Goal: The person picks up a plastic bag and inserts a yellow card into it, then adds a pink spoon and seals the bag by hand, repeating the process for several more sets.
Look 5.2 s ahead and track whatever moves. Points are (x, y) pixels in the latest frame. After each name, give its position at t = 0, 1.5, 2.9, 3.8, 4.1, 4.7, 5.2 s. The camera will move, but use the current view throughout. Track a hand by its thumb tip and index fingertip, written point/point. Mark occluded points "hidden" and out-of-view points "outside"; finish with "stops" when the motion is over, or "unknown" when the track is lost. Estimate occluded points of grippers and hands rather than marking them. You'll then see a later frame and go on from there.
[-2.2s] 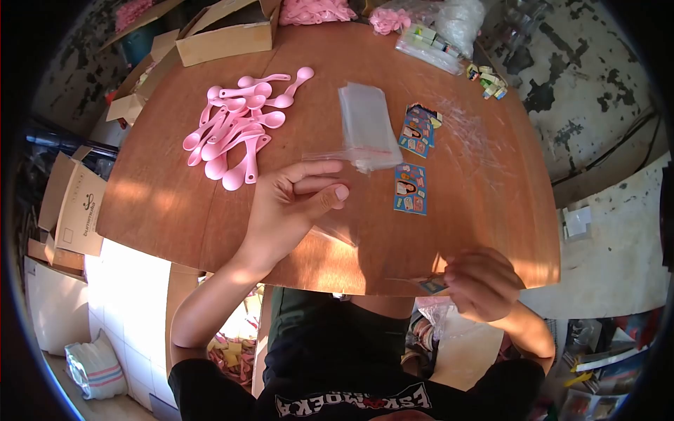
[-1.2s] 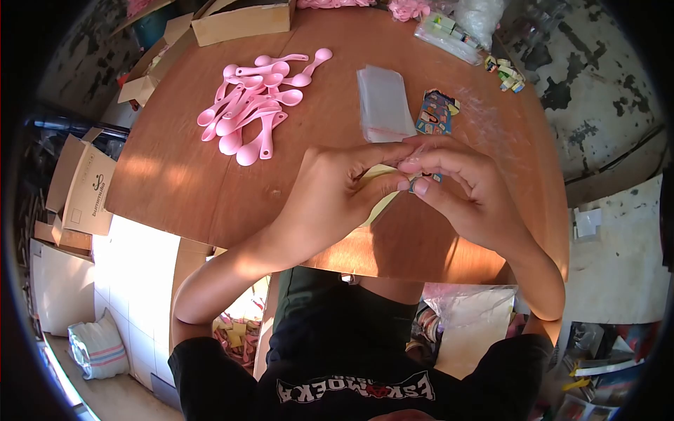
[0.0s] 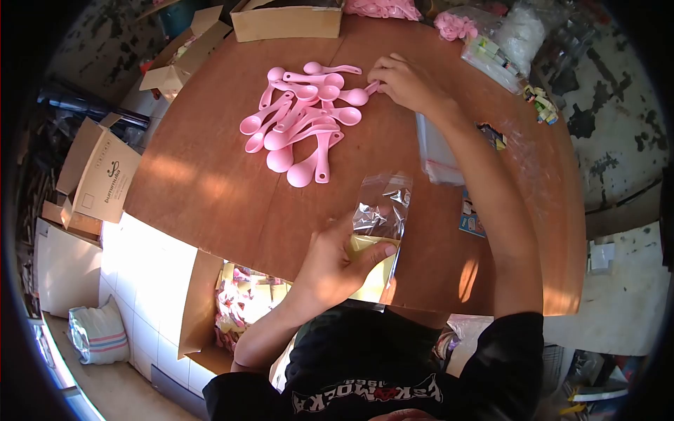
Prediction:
clear plastic bag: (377, 234) (513, 235) (476, 293) (479, 246) (464, 261) (454, 252) (454, 267)
yellow card with blue printed front: (371, 268) (498, 246) (462, 319) (480, 253) (460, 274) (449, 266) (450, 278)
pink plastic spoon: (375, 85) (549, 246) (502, 310) (517, 269) (485, 257) (469, 244) (473, 254)
left hand: (391, 247)/(384, 217) (482, 280)/(474, 213) (474, 282)/(486, 261) (487, 260)/(485, 200) (462, 245)/(466, 219) (444, 223)/(451, 207) (436, 232)/(450, 226)
right hand: (380, 82)/(372, 78) (543, 221)/(539, 209) (559, 240)/(557, 238) (495, 251)/(498, 236) (484, 242)/(477, 231) (480, 231)/(476, 215) (488, 241)/(480, 237)

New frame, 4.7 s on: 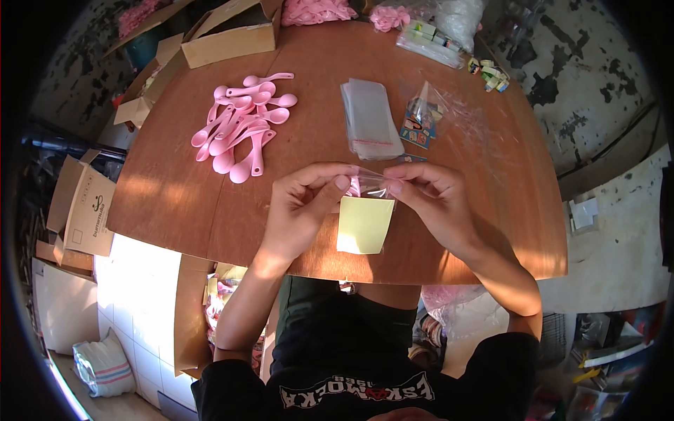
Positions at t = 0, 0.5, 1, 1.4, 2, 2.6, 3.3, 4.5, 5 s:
clear plastic bag: (366, 210) (367, 223) (364, 233) (263, 317) hidden hidden hidden hidden hidden
yellow card with blue printed front: (364, 224) (365, 235) (363, 247) (264, 321) hidden hidden hidden hidden hidden
pink plastic spoon: (354, 189) (353, 196) (352, 209) hidden hidden hidden hidden hidden hidden
clear plastic bag: hidden hidden hidden hidden hidden hidden (368, 118) (370, 190) (355, 207)
yellow card with blue printed front: (414, 160) (414, 160) (414, 160) (414, 160) (414, 160) (414, 160) (414, 160) (454, 181) (402, 171)
clear plastic bag: (424, 109) (424, 109) (424, 109) (424, 109) (410, 96) (343, 112) (351, 112) stops
left hand: (344, 182)/(353, 168) (336, 191)/(351, 183) (353, 230)/(349, 203) (262, 310)/(262, 299) (272, 305)/(263, 283) (309, 338)/(320, 316) (358, 168)/(361, 143) (369, 183)/(373, 178) (373, 200)/(377, 197)
right hand: (392, 186)/(385, 172) (403, 195)/(391, 191) (389, 228)/(389, 208) (442, 158)/(441, 146) (412, 92)/(408, 81) (365, 131)/(368, 126) (394, 116)/(397, 114) (489, 193)/(493, 177) (435, 165)/(434, 152)

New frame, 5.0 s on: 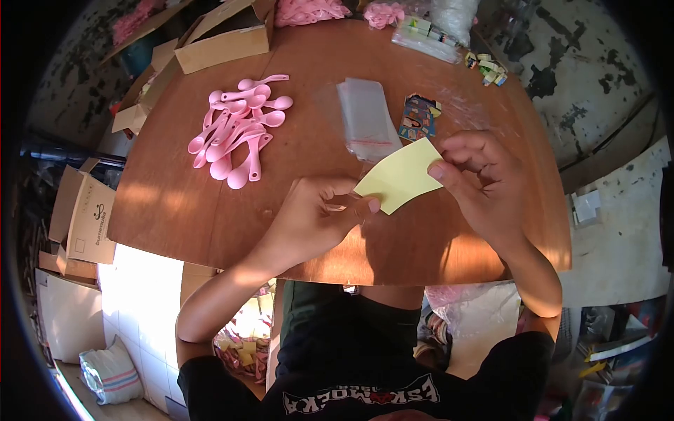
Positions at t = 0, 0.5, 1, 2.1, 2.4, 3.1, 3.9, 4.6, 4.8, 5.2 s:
clear plastic bag: (355, 210) (365, 208) (345, 219) (298, 231) (335, 244) (361, 228) (355, 227) (357, 234) (356, 231) (367, 212)
yellow card with blue printed front: (400, 176) (370, 211) (350, 237) (307, 251) (337, 261) (342, 258) (338, 254) (337, 258) (343, 255) (360, 236)
pink plastic spoon: (262, 80) (262, 80) (262, 80) (347, 88) (387, 216) (442, 180) (430, 157) (406, 168) (394, 182) (383, 194)
left hand: (372, 203)/(377, 200) (380, 197)/(386, 181) (367, 206)/(362, 154) (308, 221)/(307, 188) (348, 234)/(350, 202) (366, 239)/(367, 206) (357, 237)/(360, 206) (362, 238)/(364, 211) (364, 237)/(365, 213) (380, 217)/(381, 197)
right hand: (435, 165)/(434, 152) (400, 198)/(394, 183) (382, 215)/(370, 198) (357, 62)/(349, 55) (372, 206)/(354, 199) (461, 139)/(445, 127) (468, 125)/(456, 110) (439, 129)/(423, 121) (421, 143)/(408, 137) (392, 171)/(396, 156)

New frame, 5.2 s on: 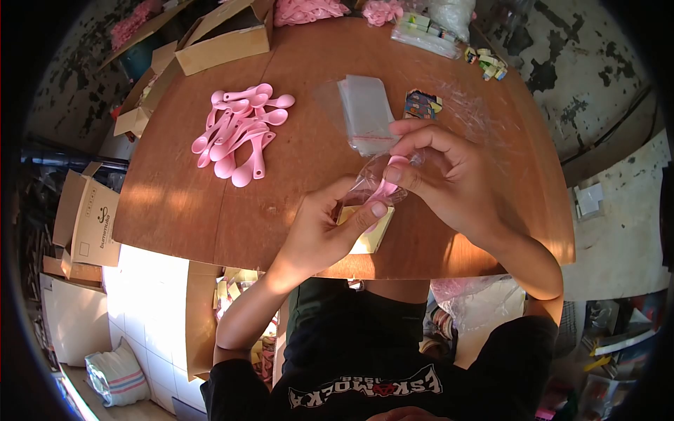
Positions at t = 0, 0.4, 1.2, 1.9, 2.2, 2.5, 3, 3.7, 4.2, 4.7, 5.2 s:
clear plastic bag: (371, 205) (379, 210) (377, 135) (382, 220) (392, 240) (402, 240) (380, 174) (374, 170) (366, 185) (371, 193) (369, 203)
yellow card with blue printed front: (364, 230) (365, 243) (370, 148) (375, 250) (378, 267) (376, 267) (375, 200) (384, 190) (362, 209) (372, 212) (369, 221)
pink plastic spoon: (385, 186) (397, 181) (378, 142) (373, 237) hidden hidden hidden (364, 169) (348, 177) (359, 177) (355, 184)
thin clear adhesive backing strip: hidden hidden hidden hidden hidden (411, 202) (472, 122) hidden hidden hidden hidden
left hand: (383, 210)/(384, 191) (387, 216)/(387, 195) (372, 197)/(343, 137) (372, 209)/(384, 189) (385, 225)/(391, 201) (379, 227)/(391, 206) (348, 166)/(347, 141) (369, 175)/(361, 131) (363, 187)/(363, 162) (372, 188)/(369, 161) (348, 176)/(364, 160)
right hand: (394, 164)/(398, 149) (419, 146)/(420, 133) (414, 141)/(410, 128) (412, 200)/(402, 183) (421, 205)/(417, 196) (428, 201)/(421, 195) (474, 118)/(478, 126) (392, 165)/(388, 158) (491, 105)/(489, 104) (395, 178)/(386, 168) (390, 177)/(383, 166)

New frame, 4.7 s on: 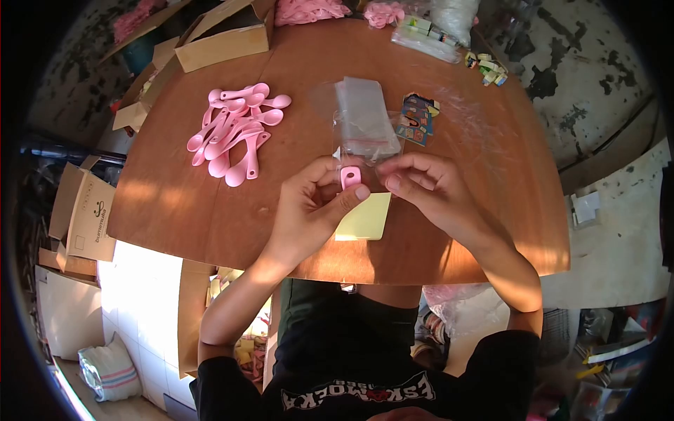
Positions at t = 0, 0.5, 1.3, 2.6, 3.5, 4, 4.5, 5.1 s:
clear plastic bag: (362, 197) (360, 207) (358, 223) hidden hidden hidden hidden hidden
yellow card with blue printed front: (362, 217) (359, 225) (357, 235) hidden hidden hidden hidden hidden
pink plastic spoon: (351, 181) (346, 188) (344, 196) hidden hidden hidden hidden hidden
clear plastic bag: (345, 112) (345, 112) (345, 112) (345, 112) (321, 238) (307, 203) (348, 215) (350, 209)
yellow card with blue printed front: hidden hidden (414, 115) (414, 115) (417, 114) (389, 255) (400, 181) (362, 190)
left hand: (363, 192)/(362, 165) (339, 180)/(356, 163) (326, 190)/(345, 176) (256, 334)/(244, 308) (316, 237)/(315, 228) (292, 186)/(303, 163) (355, 210)/(364, 187) (354, 214)/(361, 202)
right hand: (387, 183)/(378, 172) (382, 181)/(375, 170) (388, 187)/(378, 182) (370, 162)/(369, 133) (400, 160)/(404, 125) (401, 302)/(398, 277) (452, 182)/(456, 166) (400, 171)/(404, 160)

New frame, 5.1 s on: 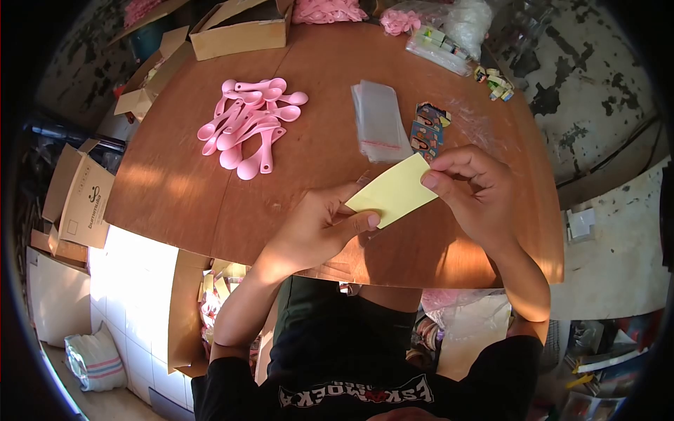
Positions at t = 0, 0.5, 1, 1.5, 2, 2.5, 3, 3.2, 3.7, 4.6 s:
clear plastic bag: (360, 210) (366, 224) (375, 215) (366, 212) (318, 218) (323, 222) (343, 227) (347, 223) (371, 233) (364, 231)
yellow card with blue printed front: (393, 192) (365, 227) (362, 233) (345, 232) (300, 249) (293, 244) (328, 253) (336, 255) (372, 262) (366, 257)
pink plastic spoon: (280, 113) (280, 113) (280, 113) (280, 113) (280, 113) (335, 162) (374, 185) (394, 171) (409, 163) (376, 203)
left hand: (377, 215)/(382, 204) (385, 213)/(392, 178) (392, 202)/(399, 160) (372, 180)/(378, 165) (317, 233)/(311, 211) (315, 232)/(309, 212) (343, 241)/(335, 210) (349, 241)/(339, 207) (383, 249)/(374, 217) (381, 237)/(366, 188)
right hand: (428, 177)/(431, 166) (398, 218)/(384, 201) (390, 217)/(381, 205) (373, 219)/(368, 207) (312, 123)/(304, 112) (364, 182)/(356, 176) (386, 196)/(380, 184) (403, 176)/(386, 144) (422, 163)/(434, 119) (396, 191)/(396, 164)

